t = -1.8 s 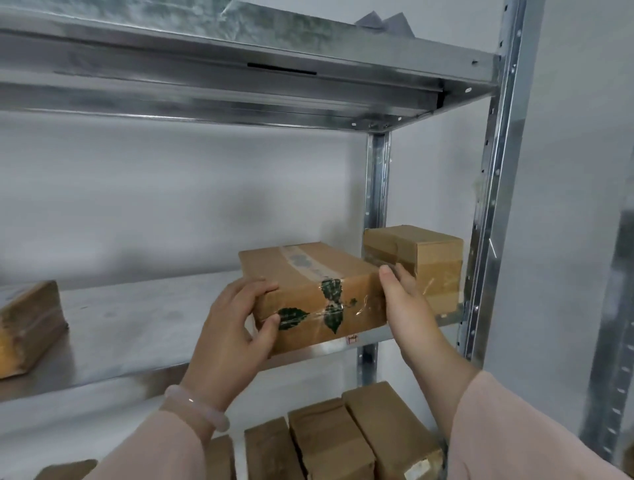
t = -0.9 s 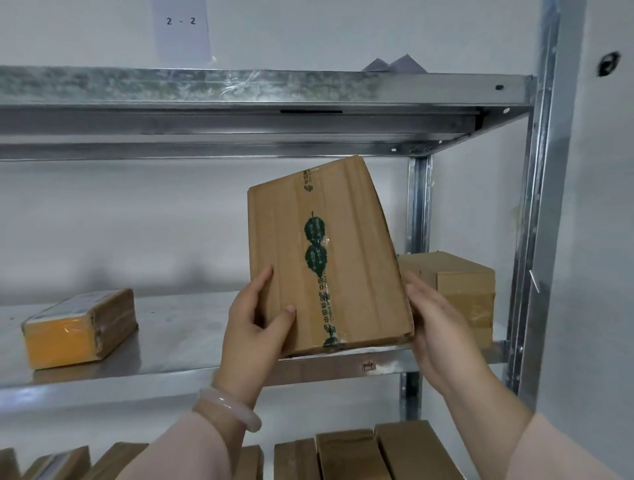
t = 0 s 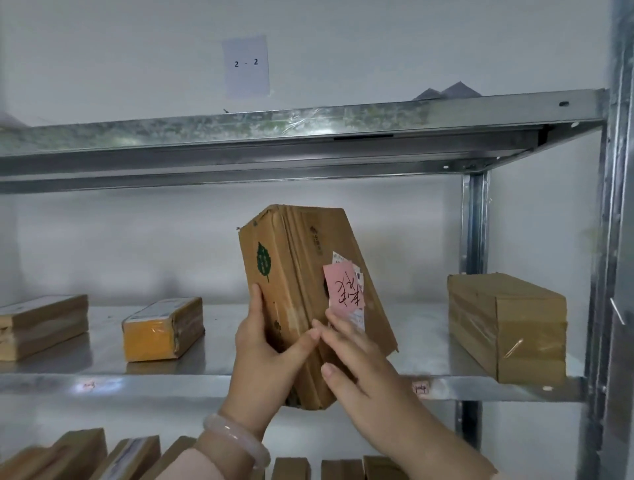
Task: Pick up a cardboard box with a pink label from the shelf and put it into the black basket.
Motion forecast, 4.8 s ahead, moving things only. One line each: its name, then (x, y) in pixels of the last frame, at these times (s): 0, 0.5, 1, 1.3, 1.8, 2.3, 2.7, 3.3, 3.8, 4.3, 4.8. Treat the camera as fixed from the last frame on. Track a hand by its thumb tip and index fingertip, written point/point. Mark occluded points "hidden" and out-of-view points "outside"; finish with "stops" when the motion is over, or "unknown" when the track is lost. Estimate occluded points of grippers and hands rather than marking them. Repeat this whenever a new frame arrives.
flat cardboard box with leaf tape and pink note: (312, 297) (199, 361) outside hidden outside outside outside outside outside outside outside
left hand: (325, 325)/(266, 276) (129, 384)/(120, 344) outside unknown
right hand: (320, 360)/(308, 316) (229, 388)/(246, 322) outside unknown

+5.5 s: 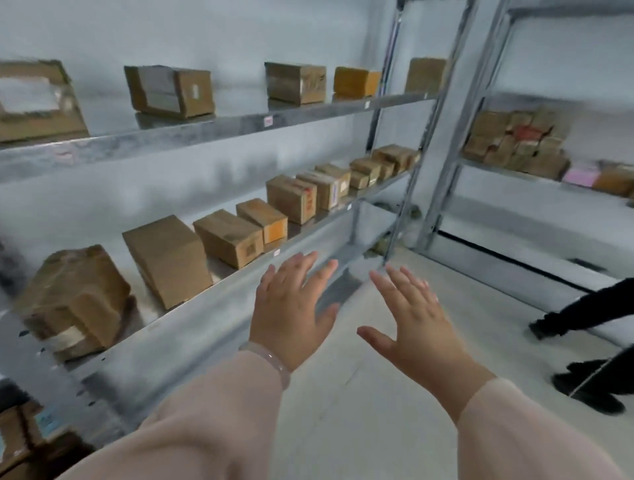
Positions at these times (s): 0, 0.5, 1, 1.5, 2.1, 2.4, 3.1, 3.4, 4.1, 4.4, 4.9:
small tan box with white label marked 张: (426, 75) (426, 75) (426, 75) (426, 75) (426, 75) (426, 75) (433, 74) (430, 60) (433, 55) (437, 55) (430, 69)
left hand: (335, 303)/(331, 262) (454, 185)/(451, 156) (472, 146)/(472, 127) (485, 121)/(481, 108) (459, 88)/(457, 73) (452, 81)/(452, 66) (442, 61)/(443, 53) (446, 52)/(428, 50) (428, 62)/(423, 56) (444, 59)/(425, 53) (428, 59)/(424, 52)
right hand: (357, 324)/(373, 265) (479, 206)/(497, 171) (492, 159)/(509, 136) (504, 124)/(513, 106) (467, 94)/(478, 75) (457, 85)/(465, 71) (441, 73)/(446, 60) (436, 75)/(441, 59) (444, 64)/(449, 50) (440, 66)/(443, 50) (433, 56)/(426, 53)

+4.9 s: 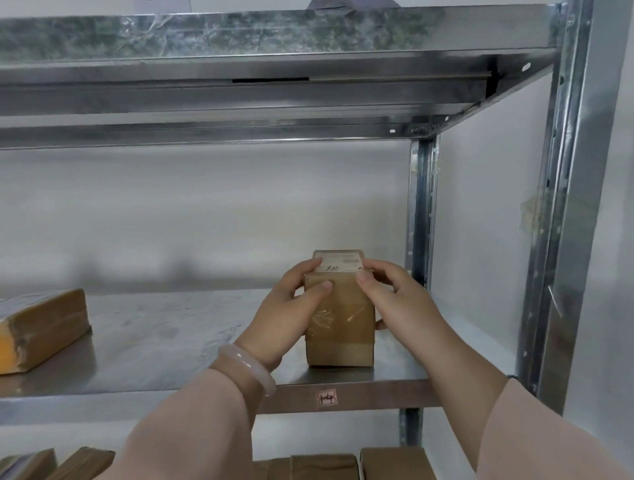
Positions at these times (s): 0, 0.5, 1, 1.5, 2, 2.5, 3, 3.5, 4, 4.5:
small tan box with white label marked 张: (340, 309) (322, 307) hidden hidden hidden hidden hidden hidden hidden hidden
left hand: (327, 277)/(322, 252) (250, 358)/(242, 308) outside unknown
right hand: (359, 267)/(360, 251) (288, 368)/(296, 301) outside outside outside outside outside outside outside outside

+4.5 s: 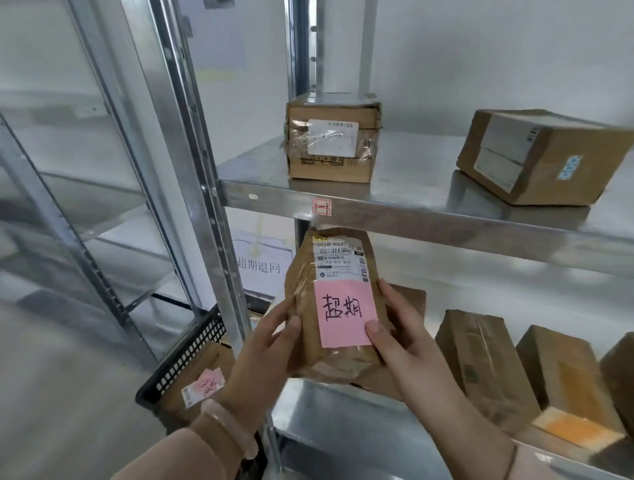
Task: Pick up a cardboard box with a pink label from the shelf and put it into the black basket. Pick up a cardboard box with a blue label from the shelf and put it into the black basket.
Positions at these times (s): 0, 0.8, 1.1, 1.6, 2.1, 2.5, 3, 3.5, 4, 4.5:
narrow taped cardboard box with pink note: (335, 302) (244, 444) (122, 444) (109, 405) (175, 366) (219, 368) (230, 388) (233, 384) stops
cardboard box with white label marked 5082: (408, 312) (408, 312) (408, 312) (408, 312) (408, 312) (408, 312) (408, 312) (408, 312) (408, 312) (387, 335)
left hand: (300, 321)/(306, 296) outside/(226, 444) outside/(103, 428) (97, 446)/(92, 400) (162, 384)/(163, 360) (210, 382)/(211, 359) (220, 409)/(226, 385) (189, 386)/(218, 357) (294, 383)/(313, 340) (373, 339)/(363, 305)
right hand: (369, 323)/(382, 278) outside/(276, 408) outside/(152, 419) (86, 432)/(131, 385) (169, 382)/(189, 353) (204, 411)/(221, 375) (201, 413)/(219, 383) (193, 408)/(227, 373) (316, 417)/(358, 384) (394, 364)/(426, 338)

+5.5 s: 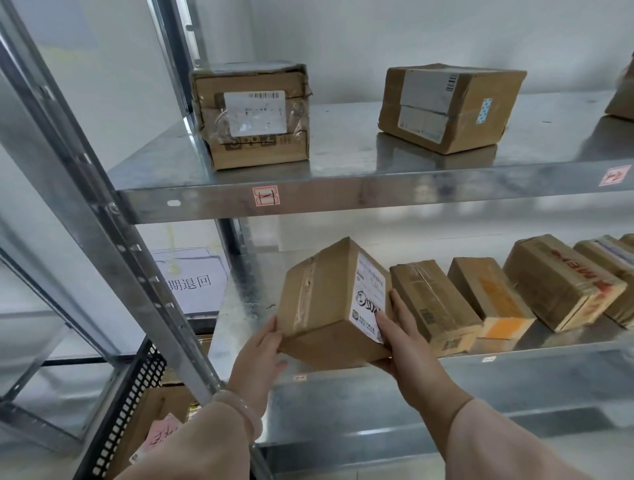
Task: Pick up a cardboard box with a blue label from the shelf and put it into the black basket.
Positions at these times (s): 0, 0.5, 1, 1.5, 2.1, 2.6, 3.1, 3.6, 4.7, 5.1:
cardboard box with white label marked 5082: (335, 305) (333, 313) (309, 314) (308, 308) (296, 308) stops
cardboard box with blue note: (436, 307) (436, 307) (436, 307) (436, 307) (436, 307) (438, 299) (415, 298) (443, 285) (359, 432) outside
left hand: (279, 328)/(285, 315) (331, 330)/(301, 293) (288, 311)/(281, 284) (292, 304)/(285, 281) (418, 298)/(411, 261) (434, 308)/(411, 291) (401, 291)/(402, 295) (433, 291)/(424, 284) (342, 465)/(331, 414) outside
right hand: (374, 314)/(388, 288) (352, 327)/(373, 286) (320, 318)/(336, 283) (339, 316)/(350, 283) (460, 313)/(468, 289) (470, 303)/(458, 293) (477, 283)/(464, 267) (461, 303)/(459, 274) (395, 473)/(378, 404) outside

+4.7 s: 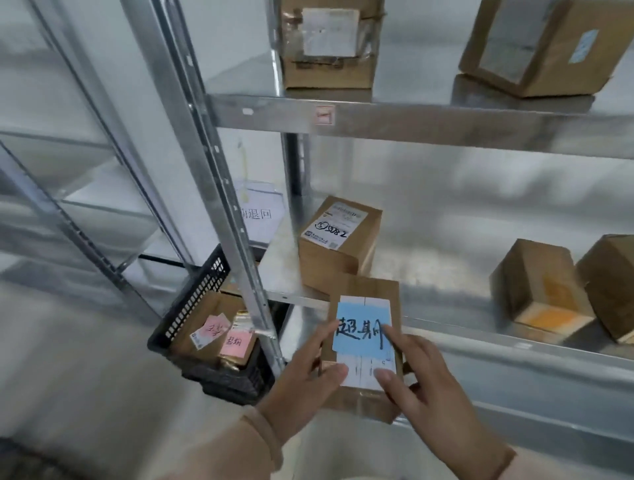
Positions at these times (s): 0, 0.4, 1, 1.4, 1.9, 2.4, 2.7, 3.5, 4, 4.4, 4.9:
cardboard box with blue note: (363, 344) (236, 367) (160, 300) (184, 263) (247, 266) (268, 273) (264, 278) (264, 278) (264, 278) hidden hidden
left hand: (342, 365)/(343, 326) (218, 392)/(220, 355) (150, 320)/(146, 293) (179, 276)/(181, 257) (240, 268)/(244, 255) (257, 282)/(263, 271) (235, 267)/(242, 253) (214, 359)/(239, 317) (388, 437)/(418, 376) (524, 362)/(540, 316) (571, 310)/(560, 275)
right hand: (382, 375)/(384, 326) (237, 405)/(252, 346) (160, 319)/(171, 277) (178, 267)/(196, 241) (218, 263)/(239, 247) (221, 260)/(244, 251) (215, 268)/(234, 250) (199, 393)/(254, 350) outside (547, 416)/outside (601, 352)/outside

